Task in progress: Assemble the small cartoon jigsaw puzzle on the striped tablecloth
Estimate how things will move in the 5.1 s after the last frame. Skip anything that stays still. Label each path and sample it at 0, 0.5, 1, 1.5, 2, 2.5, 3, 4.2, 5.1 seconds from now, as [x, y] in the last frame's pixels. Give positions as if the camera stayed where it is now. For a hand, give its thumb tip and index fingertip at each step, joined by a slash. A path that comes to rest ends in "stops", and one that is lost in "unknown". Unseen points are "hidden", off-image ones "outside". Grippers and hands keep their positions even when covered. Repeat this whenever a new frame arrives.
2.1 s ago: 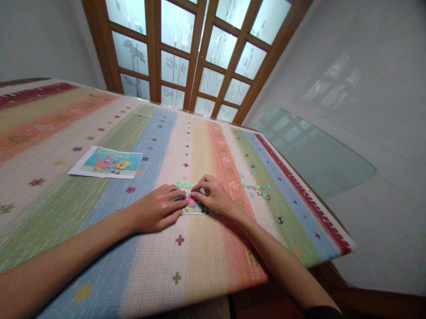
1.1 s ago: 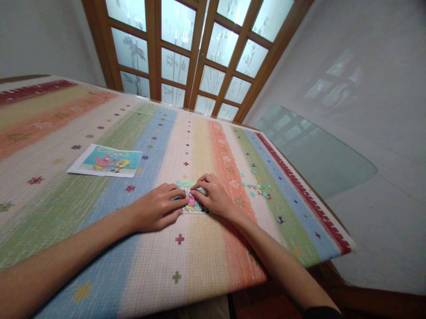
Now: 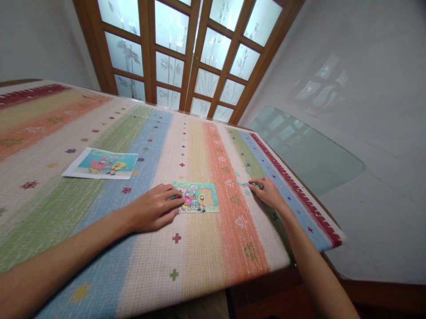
teal and pink jigsaw piece: hidden [250, 184] [229, 182] [211, 185] [186, 191] [177, 195] stops
left hand: [178, 209]/[186, 205] [178, 208]/[185, 206] [178, 208]/[186, 205] [177, 206]/[184, 202] [174, 202]/[182, 193] [176, 199]/[180, 193] [177, 198]/[179, 195] stops
right hand: [250, 185]/[247, 184] [248, 184]/[252, 186] [231, 181]/[233, 182] [214, 184]/[211, 185] [191, 192]/[184, 194] [180, 193]/[175, 190] [187, 187]/[182, 189] [179, 199]/[179, 199] [188, 200]/[195, 205]

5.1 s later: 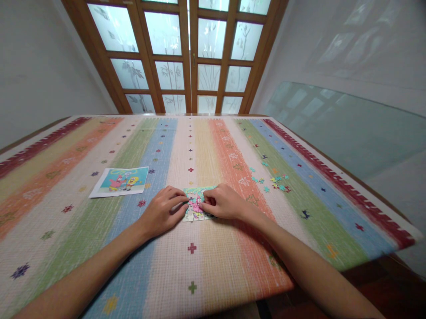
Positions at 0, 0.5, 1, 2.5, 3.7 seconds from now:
right hand: [202, 206]/[209, 210] [201, 207]/[210, 210] [202, 208]/[210, 211] [201, 208]/[210, 211] [224, 195]/[232, 200]

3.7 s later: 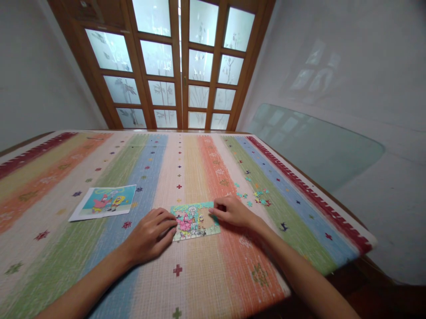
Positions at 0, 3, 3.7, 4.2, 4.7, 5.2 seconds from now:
turquoise jigsaw piece: hidden hidden [265, 190] [260, 189] [200, 203] [184, 208]
left hand: [175, 229]/[180, 227] [137, 253]/[153, 239] [171, 216]/[172, 204] [171, 218]/[174, 206] [174, 223]/[178, 209] [176, 225]/[178, 211]
right hand: [211, 211]/[219, 216] [274, 186]/[266, 186] [266, 192]/[265, 192] [262, 188]/[264, 189] [202, 201]/[201, 202] [185, 209]/[188, 210]

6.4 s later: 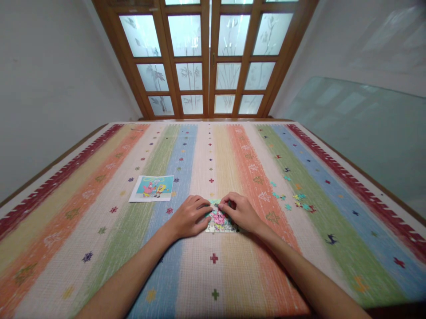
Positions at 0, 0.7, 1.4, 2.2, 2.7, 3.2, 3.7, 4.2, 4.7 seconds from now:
left hand: [210, 217]/[215, 212] [209, 217]/[213, 202] [209, 217]/[215, 211] [210, 217]/[216, 212] [210, 218]/[216, 207] [210, 217]/[217, 211] [210, 221]/[221, 212] [212, 229]/[214, 196] [211, 232]/[212, 197]
right hand: [220, 205]/[221, 208] [217, 206]/[219, 209] [219, 207]/[217, 208] [218, 206]/[218, 207] [225, 199]/[222, 201] [235, 229]/[229, 208] [234, 230]/[226, 202] [238, 232]/[232, 202] [243, 228]/[243, 198]

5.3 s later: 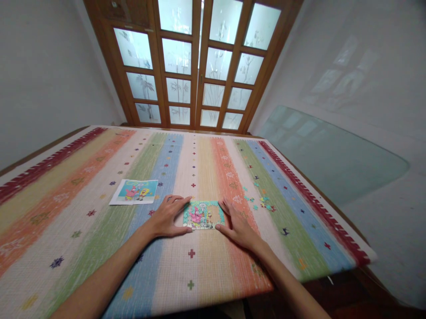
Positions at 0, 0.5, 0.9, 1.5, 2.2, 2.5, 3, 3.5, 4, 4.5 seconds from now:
yellow cartoon jigsaw piece: hidden hidden hidden [252, 198] [212, 213] [213, 212] [213, 211] [213, 211] [214, 211] [211, 214]
right hand: [217, 226]/[219, 201] [216, 227]/[216, 201] [244, 202]/[242, 194] [252, 199]/[253, 199] [214, 214]/[210, 214] [215, 213]/[211, 213] [216, 211]/[211, 212] [217, 211]/[211, 211] [218, 212]/[212, 212] [215, 215]/[210, 216]

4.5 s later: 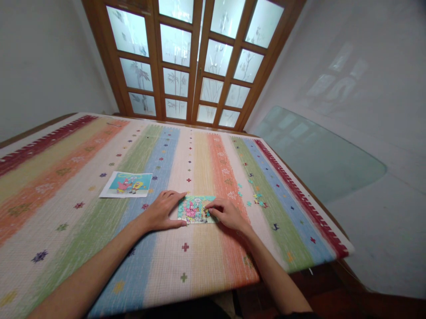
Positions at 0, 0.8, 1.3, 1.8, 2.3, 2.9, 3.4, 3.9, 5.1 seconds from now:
yellow and teal jigsaw piece: hidden hidden hidden hidden [256, 196] [213, 205] [206, 206] stops
right hand: [210, 210]/[204, 211] [210, 212]/[206, 212] [210, 216]/[207, 213] [230, 201]/[228, 200] [256, 197]/[254, 195] [214, 206]/[212, 207] [209, 207]/[206, 210] [208, 208]/[207, 210] [257, 202]/[255, 200]

